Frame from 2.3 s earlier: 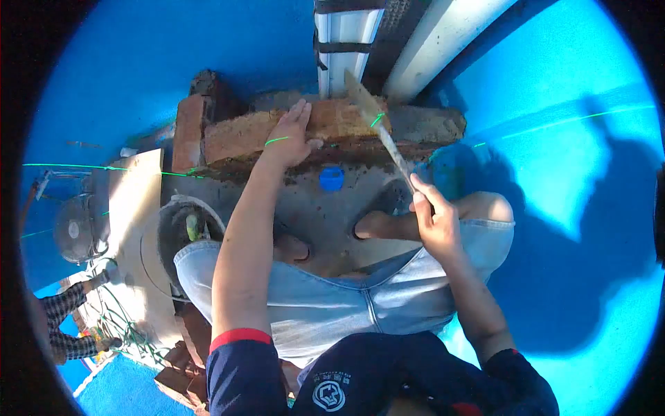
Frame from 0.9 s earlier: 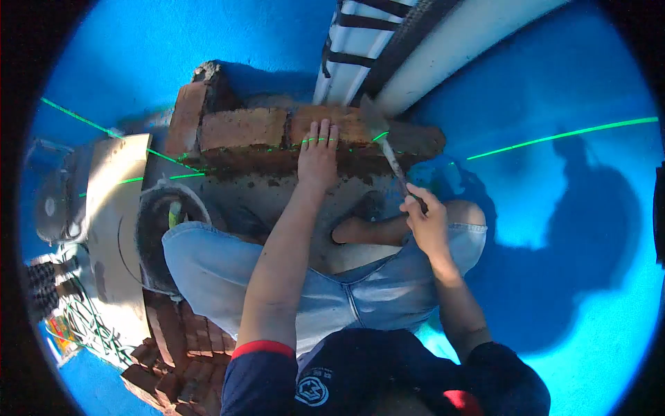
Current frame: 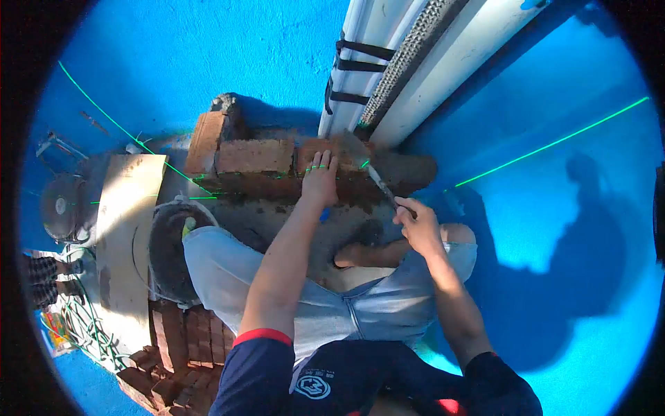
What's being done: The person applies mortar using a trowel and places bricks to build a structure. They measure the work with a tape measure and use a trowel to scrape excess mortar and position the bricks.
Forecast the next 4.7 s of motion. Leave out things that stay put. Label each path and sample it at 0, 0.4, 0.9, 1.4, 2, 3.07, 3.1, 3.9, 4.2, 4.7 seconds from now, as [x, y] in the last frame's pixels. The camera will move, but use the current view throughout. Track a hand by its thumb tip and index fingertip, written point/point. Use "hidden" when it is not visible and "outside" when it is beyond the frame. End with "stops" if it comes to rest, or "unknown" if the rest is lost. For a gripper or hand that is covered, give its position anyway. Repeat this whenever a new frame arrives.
metal brick trowel: [372, 173] [382, 202] [384, 190] [313, 190] [276, 195] [427, 180] [424, 186] [406, 177] [402, 175] [404, 193]
full red brick: [173, 336] [173, 336] [173, 336] [173, 336] [173, 336] [173, 336] [173, 336] [146, 364] [165, 364] [149, 340]
left hand: [329, 181]/[331, 151] [307, 200]/[302, 194] [346, 284]/[351, 275] [354, 278]/[359, 270] [350, 276]/[353, 257] [234, 358]/[226, 350] [226, 358]/[212, 350] [140, 377]/[143, 364] [147, 379]/[145, 348] [131, 344]/[140, 300]
right hand: [400, 211]/[397, 202] [420, 226]/[429, 222] [417, 191]/[428, 186] [348, 195]/[359, 188] [322, 204]/[331, 198] [411, 230]/[405, 237] [410, 224]/[404, 232] [390, 212]/[392, 227] [388, 213]/[390, 226] [387, 229]/[378, 228]

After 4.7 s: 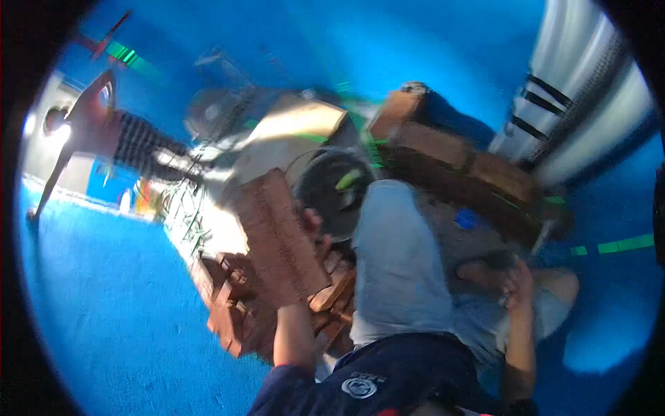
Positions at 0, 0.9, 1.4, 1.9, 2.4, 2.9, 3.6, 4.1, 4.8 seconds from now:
metal brick trowel: [543, 235] [564, 274] [562, 277] [562, 265] [591, 244] [570, 227] [550, 216] [546, 250] [523, 279]
full red brick: [281, 237] [557, 204] [552, 207] stops
left hand: [261, 231]/[294, 204] [540, 218]/[563, 186] [539, 217]/[560, 192] [542, 218]/[555, 188] [519, 208]/[535, 180] [518, 208]/[535, 181] [519, 207]/[535, 180] [517, 202]/[529, 178] [517, 208]/[530, 188]
right hand: [517, 260]/[510, 257] [534, 280]/[527, 300] [532, 282]/[528, 296] [535, 279]/[526, 300] [577, 280]/[579, 271] [558, 265]/[563, 253] [543, 256]/[550, 243] [536, 287]/[536, 284] [516, 302]/[507, 307]

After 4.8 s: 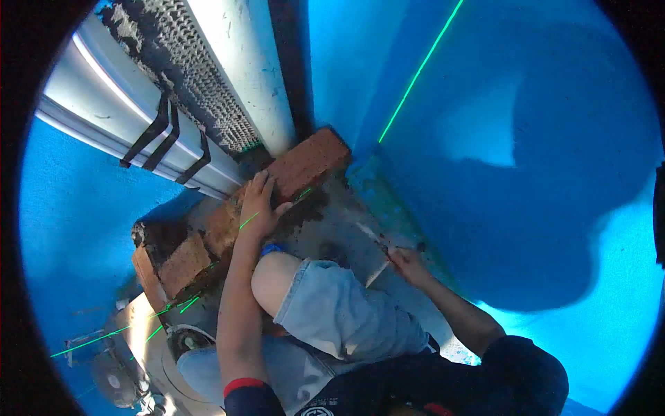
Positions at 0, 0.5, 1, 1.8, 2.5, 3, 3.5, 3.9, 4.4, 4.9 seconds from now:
metal brick trowel: [366, 230] [361, 201] [338, 233] [323, 214] [346, 173] [321, 100] [203, 239] [206, 250] [239, 181] [243, 192]
left hand: [285, 205]/[272, 178] [286, 215]/[287, 186] [269, 229]/[267, 204] [267, 295]/[258, 280] [258, 285]/[248, 270] [135, 389]/[128, 389] outside outside [303, 395]/[297, 395] [302, 403]/[300, 401]
right hand: [384, 253]/[385, 261] [372, 229]/[368, 247] [356, 253]/[353, 272] [367, 264]/[364, 274] [380, 212]/[384, 222] [374, 171]/[367, 181] [258, 263]/[278, 280] [244, 254]/[257, 268] [290, 185]/[282, 204] [277, 200]/[284, 211]

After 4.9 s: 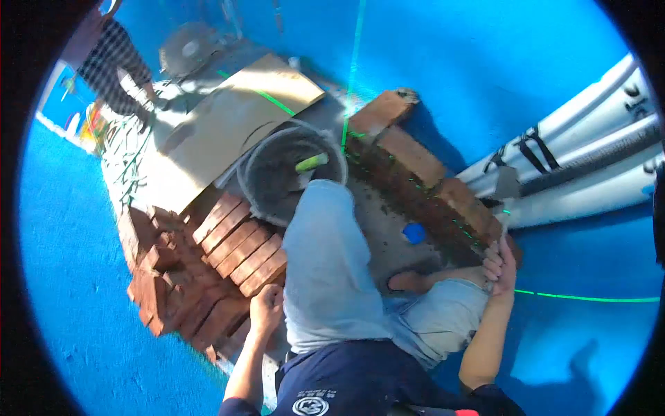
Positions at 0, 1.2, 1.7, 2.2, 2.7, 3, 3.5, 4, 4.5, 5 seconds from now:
metal brick trowel: [505, 216] [515, 209] [515, 201] [495, 209] [471, 217] [468, 233] [469, 233] [482, 203] [498, 161] [478, 113]
broken half brick: [152, 292] [143, 284] [162, 266] [363, 139] [396, 91] [397, 87] [399, 85] [419, 103] [454, 167] [450, 156]
left hand: [279, 294]/[279, 291] [155, 294]/[132, 271] [132, 273]/[148, 249] [341, 119]/[357, 114] [401, 103]/[380, 78] [401, 98]/[384, 72] [401, 96]/[385, 69] [417, 95]/[421, 97] [443, 132]/[456, 144] [445, 169]/[447, 136]
right hand: [504, 241]/[501, 249] [512, 272]/[502, 241] [505, 250]/[500, 241] [477, 255]/[479, 263] [467, 273]/[465, 277] [470, 283]/[469, 289] [470, 282]/[472, 288] [470, 262]/[469, 267] [466, 214]/[483, 197] [466, 161]/[467, 156]

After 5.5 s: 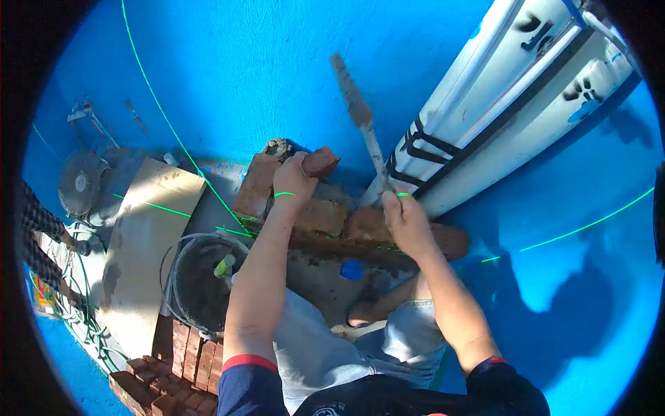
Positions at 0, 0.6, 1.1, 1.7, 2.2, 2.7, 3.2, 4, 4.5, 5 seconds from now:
metal brick trowel: [368, 133] [555, 141] [381, 188] [377, 171] [379, 172] [440, 123] [396, 168] [385, 136] [370, 135] [353, 166]
broken half brick: [319, 163] [332, 158] [318, 163] [328, 165] [331, 161] [326, 164] [315, 170] [340, 181] [321, 164] [271, 145]
left hand: [314, 178]/[305, 165] [315, 168]/[315, 156] [317, 165]/[300, 149] [314, 152]/[322, 155] [313, 156]/[320, 158] [312, 154]/[316, 159] [305, 155]/[314, 155] [331, 174]/[322, 169] [328, 173]/[318, 162] [283, 157]/[253, 137]
right hand: [385, 201]/[381, 201] [459, 192]/[433, 198] [401, 229]/[400, 235] [404, 218]/[403, 222] [395, 206]/[395, 211] [446, 197]/[434, 208] [410, 219]/[410, 227] [359, 191]/[371, 195] [368, 190]/[374, 202] [372, 225]/[380, 224]

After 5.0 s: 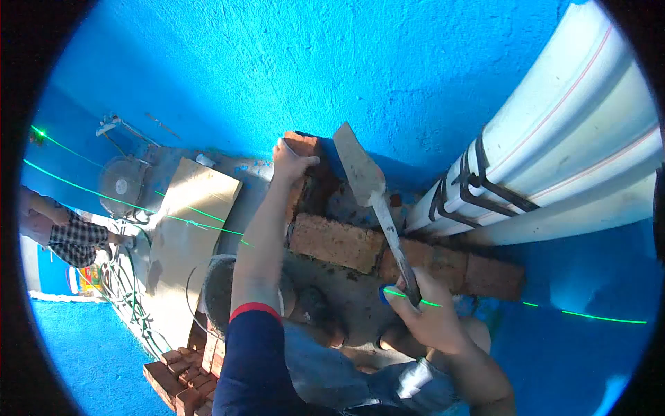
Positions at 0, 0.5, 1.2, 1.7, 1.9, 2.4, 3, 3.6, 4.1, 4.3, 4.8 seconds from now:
metal brick trowel: [378, 206] [391, 209] [391, 199] [417, 200] [406, 189] [390, 199] [398, 191] [388, 206] [390, 190] [408, 189] [385, 173]
broken half brick: [301, 147] [306, 149] [315, 159] [361, 273] [365, 254] [349, 213] [339, 200] [322, 204] [342, 251] [356, 272] [338, 269]
left hand: [316, 161]/[281, 139] [321, 163]/[282, 142] [326, 187]/[293, 136] [366, 294]/[336, 227] [363, 237]/[382, 233] [354, 200]/[351, 190] [341, 190]/[342, 178] [320, 193]/[331, 181] [331, 251]/[348, 217] [279, 233]/[365, 229] [306, 277]/[345, 235]
right hand: [390, 294]/[405, 288] [395, 296]/[410, 292] [412, 278]/[418, 275] [388, 286]/[391, 276] [390, 270]/[400, 264] [405, 271]/[411, 262] [407, 266]/[414, 259] [404, 267]/[411, 259] [362, 288]/[384, 263] [376, 304]/[389, 264] [391, 283]/[410, 244]

